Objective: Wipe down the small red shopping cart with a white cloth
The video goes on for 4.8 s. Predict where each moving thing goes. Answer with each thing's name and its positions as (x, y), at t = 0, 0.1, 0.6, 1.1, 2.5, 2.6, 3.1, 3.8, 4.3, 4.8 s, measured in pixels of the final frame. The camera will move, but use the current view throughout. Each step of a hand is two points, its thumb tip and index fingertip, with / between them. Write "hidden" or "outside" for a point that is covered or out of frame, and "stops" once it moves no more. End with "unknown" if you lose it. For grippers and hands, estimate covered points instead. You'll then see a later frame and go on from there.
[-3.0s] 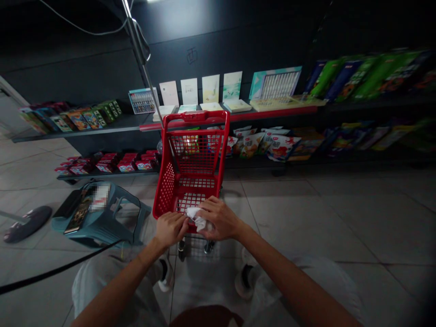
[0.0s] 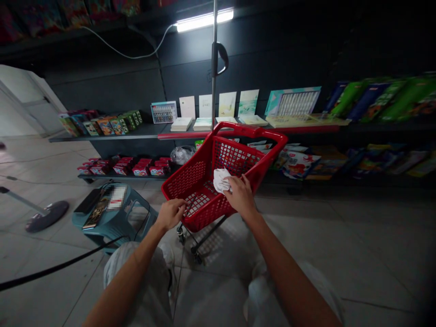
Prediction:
white cloth: (221, 180) (221, 180) (221, 180) (218, 182) (219, 185) (219, 184) (219, 184) (218, 181) (214, 183) (243, 167)
left hand: (183, 205)/(188, 207) (178, 202)/(183, 204) (177, 202)/(181, 203) (175, 196)/(176, 200) (164, 200)/(166, 205) (171, 209)/(174, 210) (190, 234)/(189, 228) (185, 219)/(182, 219) (185, 215)/(181, 218) (183, 209)/(177, 216)
right hand: (227, 189)/(223, 182) (227, 189)/(223, 182) (226, 188)/(223, 182) (225, 190)/(220, 184) (223, 191)/(221, 186) (224, 191)/(221, 186) (224, 191)/(220, 185) (224, 190)/(220, 184) (220, 192)/(216, 187) (248, 179)/(245, 170)

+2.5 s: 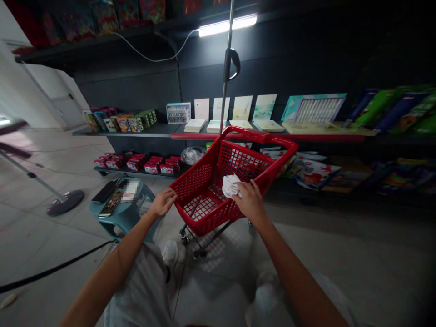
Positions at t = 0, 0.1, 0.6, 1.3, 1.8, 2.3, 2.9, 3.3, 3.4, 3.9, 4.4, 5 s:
small red shopping cart: (226, 183) (226, 183) (225, 183) (227, 180) (228, 179) (232, 180) (236, 181) (231, 177) (230, 177) (228, 176) stops
white cloth: (231, 186) (231, 186) (231, 185) (230, 183) (227, 184) (257, 171) (229, 183) (247, 175) (256, 174) (260, 178) (270, 180) (235, 190)
left hand: (176, 196)/(178, 201) (183, 205)/(185, 207) (200, 231)/(198, 225) (196, 216)/(192, 216) (196, 212)/(192, 215) (194, 206)/(188, 213) (193, 206)/(189, 210) (192, 203)/(189, 207) (191, 201)/(190, 204) (191, 202)/(193, 202) stops
right hand: (235, 193)/(233, 187) (236, 193)/(233, 187) (236, 193)/(232, 187) (236, 192)/(232, 186) (232, 194)/(228, 188) (262, 183)/(259, 174) (237, 195)/(228, 188) (254, 190)/(247, 181) (260, 188)/(255, 180) (255, 186)/(265, 176) (264, 185)/(271, 182) (230, 193)/(236, 188)

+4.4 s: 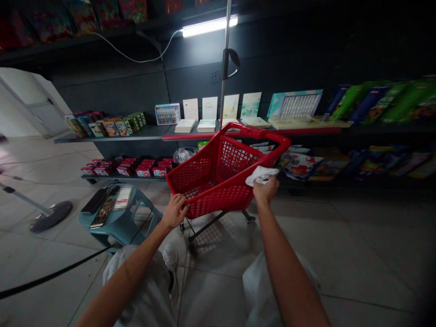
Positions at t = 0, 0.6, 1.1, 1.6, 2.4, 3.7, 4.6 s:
white cloth: (261, 175) (229, 188) (203, 204) (222, 194) (218, 198) (246, 186) (214, 204)
right hand: (256, 180)/(262, 177) (225, 192)/(230, 186) (203, 210)/(204, 202) (227, 194)/(227, 192) (218, 204)/(218, 200) (247, 189)/(249, 186) (218, 208)/(219, 207)

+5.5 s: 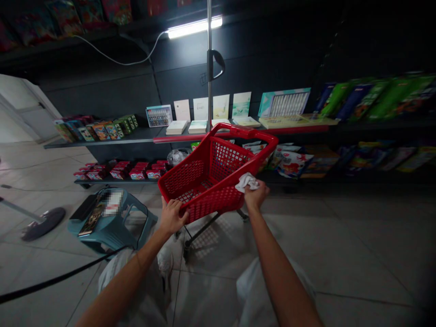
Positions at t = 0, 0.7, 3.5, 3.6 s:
white cloth: (247, 183) (225, 187) hidden hidden
left hand: (188, 209)/(185, 210) (174, 201)/(174, 198) (171, 204)/(173, 198) (171, 204)/(174, 199)
right hand: (249, 186)/(254, 180) (228, 193)/(226, 182) unknown

